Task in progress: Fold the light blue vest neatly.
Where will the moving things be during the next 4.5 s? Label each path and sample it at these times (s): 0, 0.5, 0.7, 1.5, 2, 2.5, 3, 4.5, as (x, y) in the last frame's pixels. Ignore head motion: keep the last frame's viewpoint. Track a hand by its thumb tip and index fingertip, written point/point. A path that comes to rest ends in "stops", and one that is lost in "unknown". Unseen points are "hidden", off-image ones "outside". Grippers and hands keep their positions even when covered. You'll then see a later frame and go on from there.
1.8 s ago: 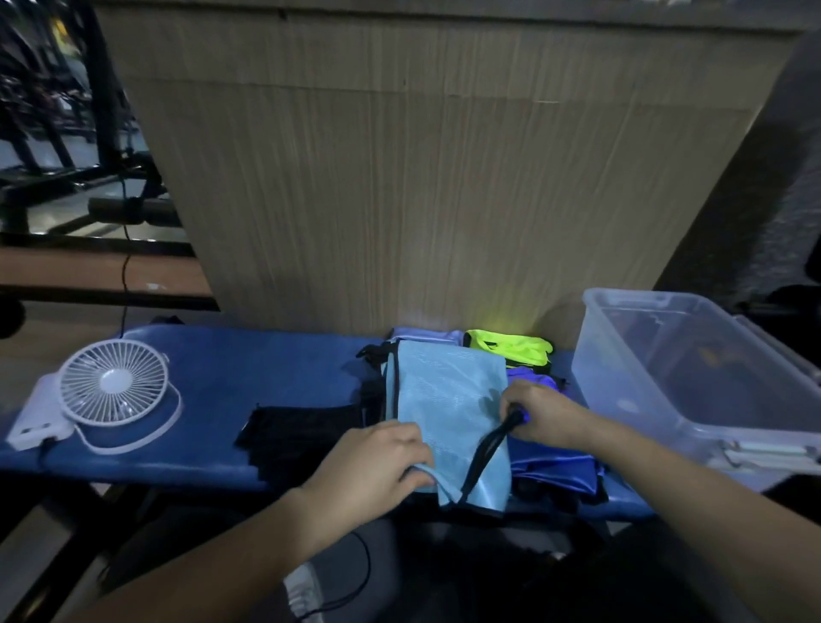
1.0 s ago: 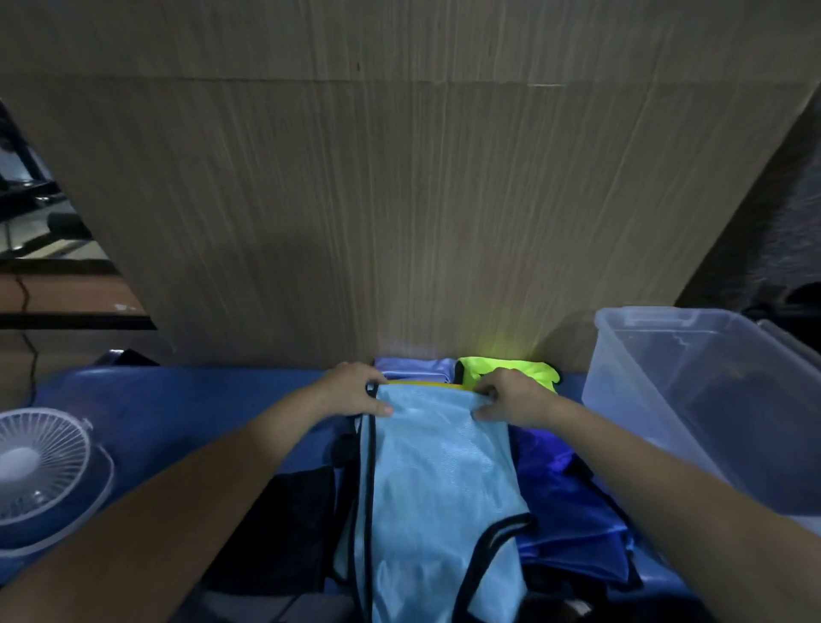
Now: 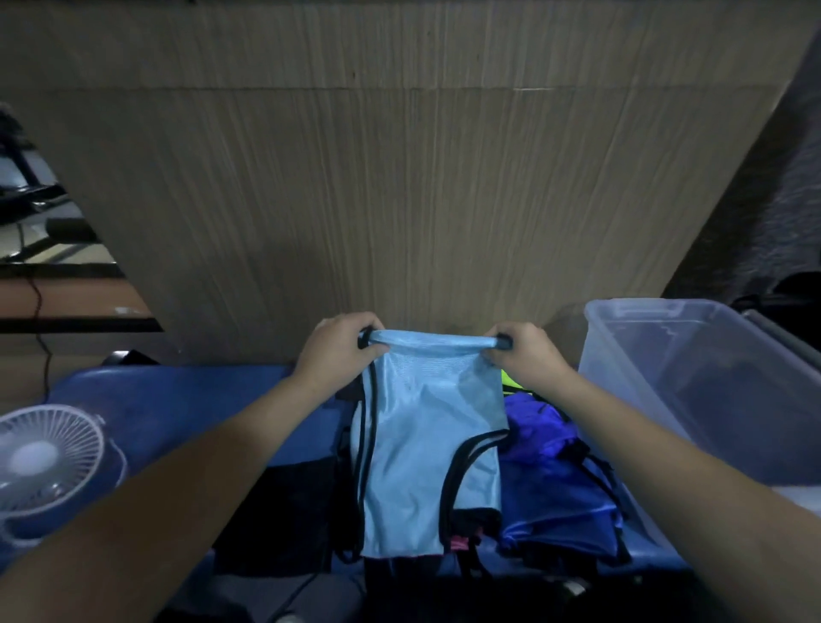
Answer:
light blue vest: (427, 439) (425, 448) (426, 415) (422, 429) (424, 442) (425, 444) (423, 448) (427, 407)
left hand: (387, 347)/(383, 343) (373, 337)/(367, 339) (381, 305)/(376, 303) (363, 422)/(364, 410) (370, 456)/(371, 460) (396, 412)/(392, 395) (384, 419)/(378, 412) (379, 384)/(396, 362)
right hand: (492, 354)/(486, 355) (490, 342)/(490, 351) (488, 311)/(489, 319) (499, 414)/(488, 407) (486, 460)/(480, 459) (469, 419)/(471, 400) (467, 416)/(466, 404) (444, 362)/(423, 327)

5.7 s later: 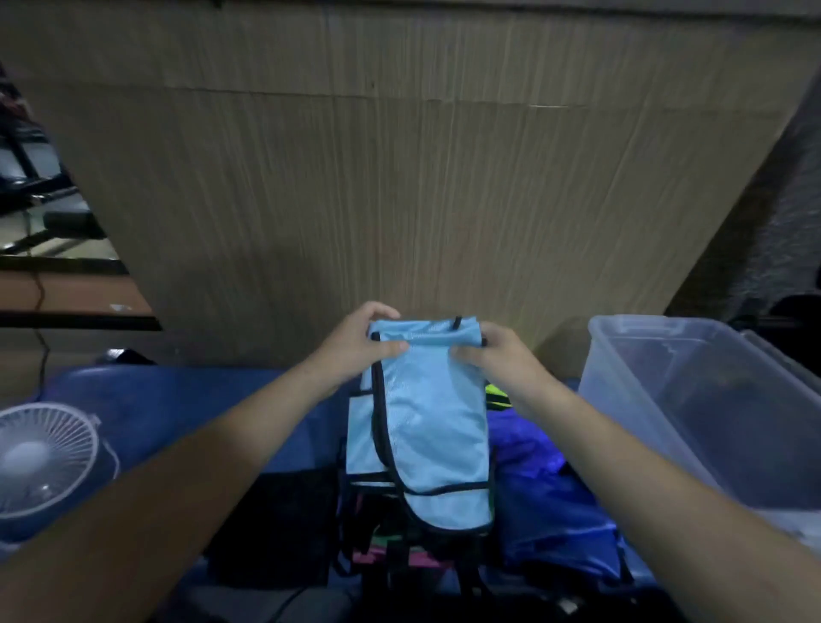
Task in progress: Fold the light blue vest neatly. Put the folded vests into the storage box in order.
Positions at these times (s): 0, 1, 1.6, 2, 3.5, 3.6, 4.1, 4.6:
light blue vest: (423, 421) (426, 452) (418, 456) (546, 371) (670, 420) stops
left hand: (410, 347)/(401, 321) (397, 430)/(396, 418) (389, 448)/(370, 433) (493, 354)/(480, 336) (514, 354)/(515, 339) (473, 373)/(473, 363) (246, 489)/(244, 485) (235, 519)/(215, 501)
right hand: (452, 355)/(442, 342) (472, 428)/(463, 417) (466, 446)/(475, 432) (605, 347)/(618, 321) (654, 338)/(651, 325) (617, 354)/(611, 340) (371, 453)/(370, 441) (295, 518)/(325, 468)

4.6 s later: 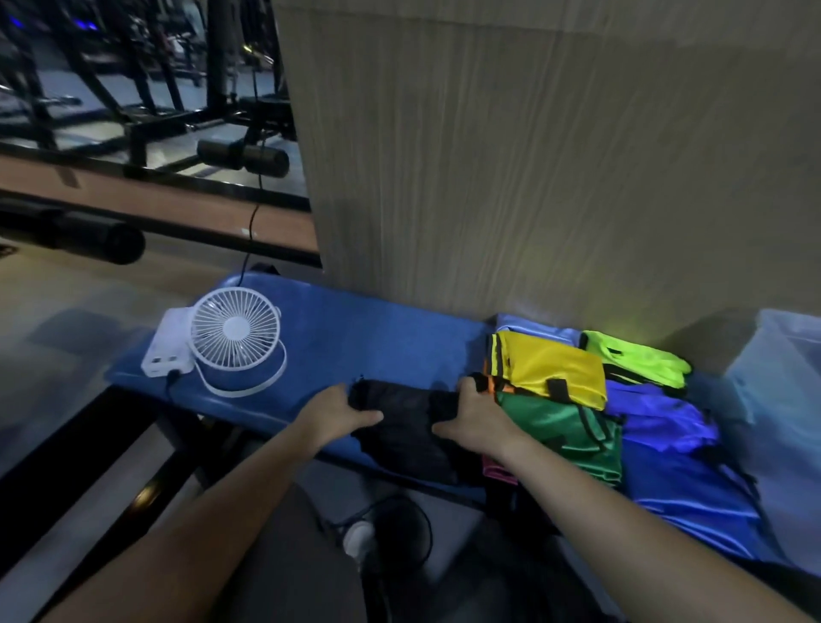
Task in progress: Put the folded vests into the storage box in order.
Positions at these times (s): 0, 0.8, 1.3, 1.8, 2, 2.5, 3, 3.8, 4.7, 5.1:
black vest: (410, 428) (457, 382) outside outside outside outside stops
yellow vest: (548, 369) (548, 369) (548, 369) (548, 369) (548, 369) (548, 369) (548, 369) (545, 374) (559, 357) (649, 346)
left hand: (383, 416)/(360, 399) (434, 367)/(417, 343) (803, 386)/(765, 342) outside outside outside (570, 390)/(578, 377) (530, 356)/(491, 330) (535, 337)/(520, 319) (630, 314)/(630, 285)
right hand: (433, 428)/(457, 395) (500, 391)/(508, 358) outside outside outside outside (688, 404)/(687, 378) (584, 374)/(592, 349) (615, 353)/(632, 331) (742, 343)/(750, 335)

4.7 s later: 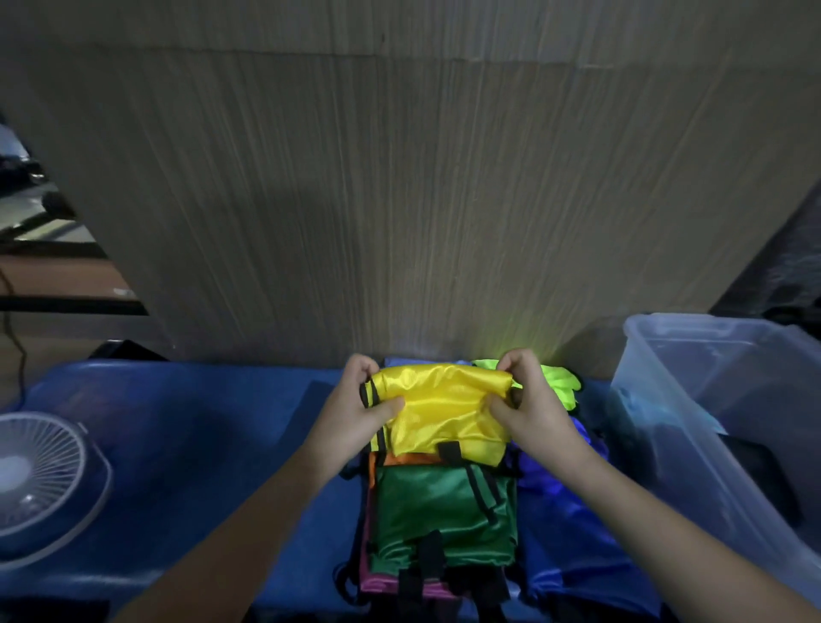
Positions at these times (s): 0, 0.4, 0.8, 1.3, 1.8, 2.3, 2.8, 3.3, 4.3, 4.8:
yellow vest: (439, 411) (510, 401) (745, 430) (782, 484) (770, 506) (770, 506) (770, 506) (770, 506) (770, 506) hidden
green vest: (444, 516) (444, 516) (444, 516) (444, 516) (444, 516) (444, 516) (440, 511) (443, 513) (791, 443) outside
left hand: (401, 401)/(379, 384) (469, 383)/(459, 351) (724, 413)/(735, 389) (802, 442)/(764, 406) (717, 438)/(708, 414) (412, 491)/(414, 482) (396, 507)/(376, 477) (409, 516)/(400, 458) (731, 446)/(744, 395) (808, 453)/(804, 425)
right hand: (491, 400)/(500, 375) (593, 392)/(593, 391) outside outside outside (555, 510)/(547, 484) (486, 516)/(491, 475) (475, 536)/(475, 465) outside outside

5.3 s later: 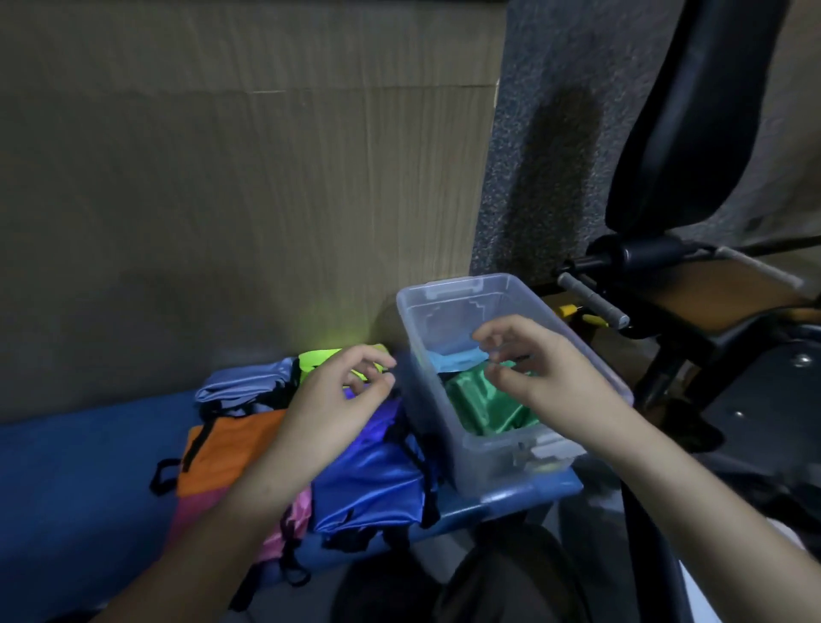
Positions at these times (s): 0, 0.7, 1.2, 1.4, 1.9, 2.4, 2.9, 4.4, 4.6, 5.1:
pink vest: (263, 527) (263, 527) (224, 547) (220, 554) (215, 564) (232, 555) (464, 339) (473, 342) stops
orange vest: (228, 452) (228, 452) (228, 452) (228, 452) (228, 452) (228, 452) (228, 452) (228, 452) (233, 447) (236, 468)
left hand: (389, 379)/(395, 372) (170, 535)/(161, 514) (186, 544)/(165, 525) (182, 575)/(152, 515) (163, 596)/(174, 547) (165, 593)/(172, 538) (407, 351)/(407, 307) (156, 469)/(155, 447) (180, 466)/(180, 434) (210, 466)/(191, 430)
right hand: (486, 370)/(475, 343) (255, 524)/(246, 497) (247, 560)/(250, 508) (266, 536)/(259, 499) (245, 553)/(240, 502) (272, 546)/(246, 508) (492, 328)/(501, 285) (251, 452)/(237, 426) (259, 449)/(256, 418) (245, 475)/(255, 419)

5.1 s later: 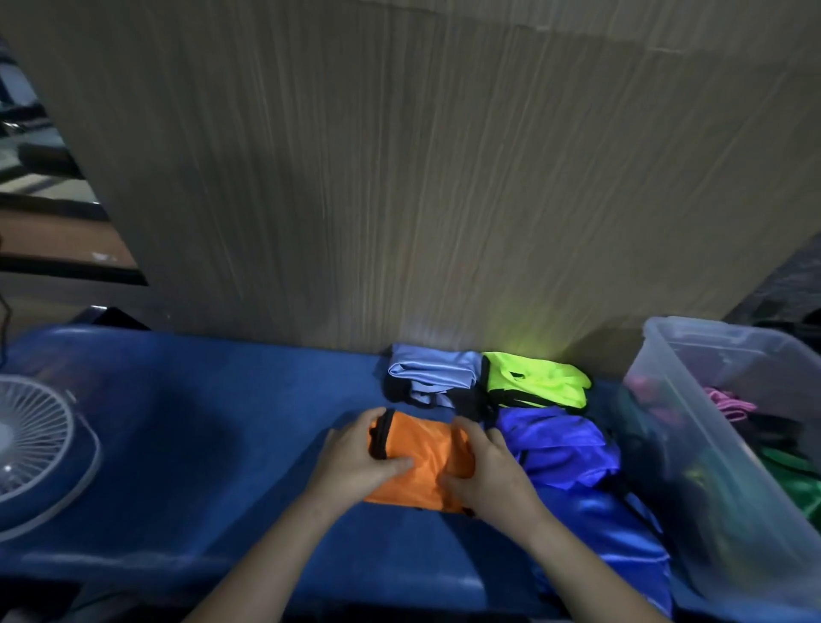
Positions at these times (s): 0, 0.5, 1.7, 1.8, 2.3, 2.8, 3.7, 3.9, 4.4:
orange vest: (421, 461) (421, 472) (815, 454) outside (809, 501) outside stops
royal blue satin vest: (605, 546) (605, 546) (605, 546) (605, 546) (605, 546) (605, 546) (591, 577) (593, 593) outside
left hand: (412, 456)/(388, 407) (408, 480)/(391, 424) outside outside outside/(816, 424) (588, 497)/(591, 474) (576, 593)/(567, 541) (569, 603)/(568, 542) (770, 498)/(811, 424)
right hand: (443, 477)/(453, 416) (447, 497)/(454, 432) outside outside outside (758, 540)/(777, 496) (607, 602)/(618, 533) (608, 618)/(617, 559) outside

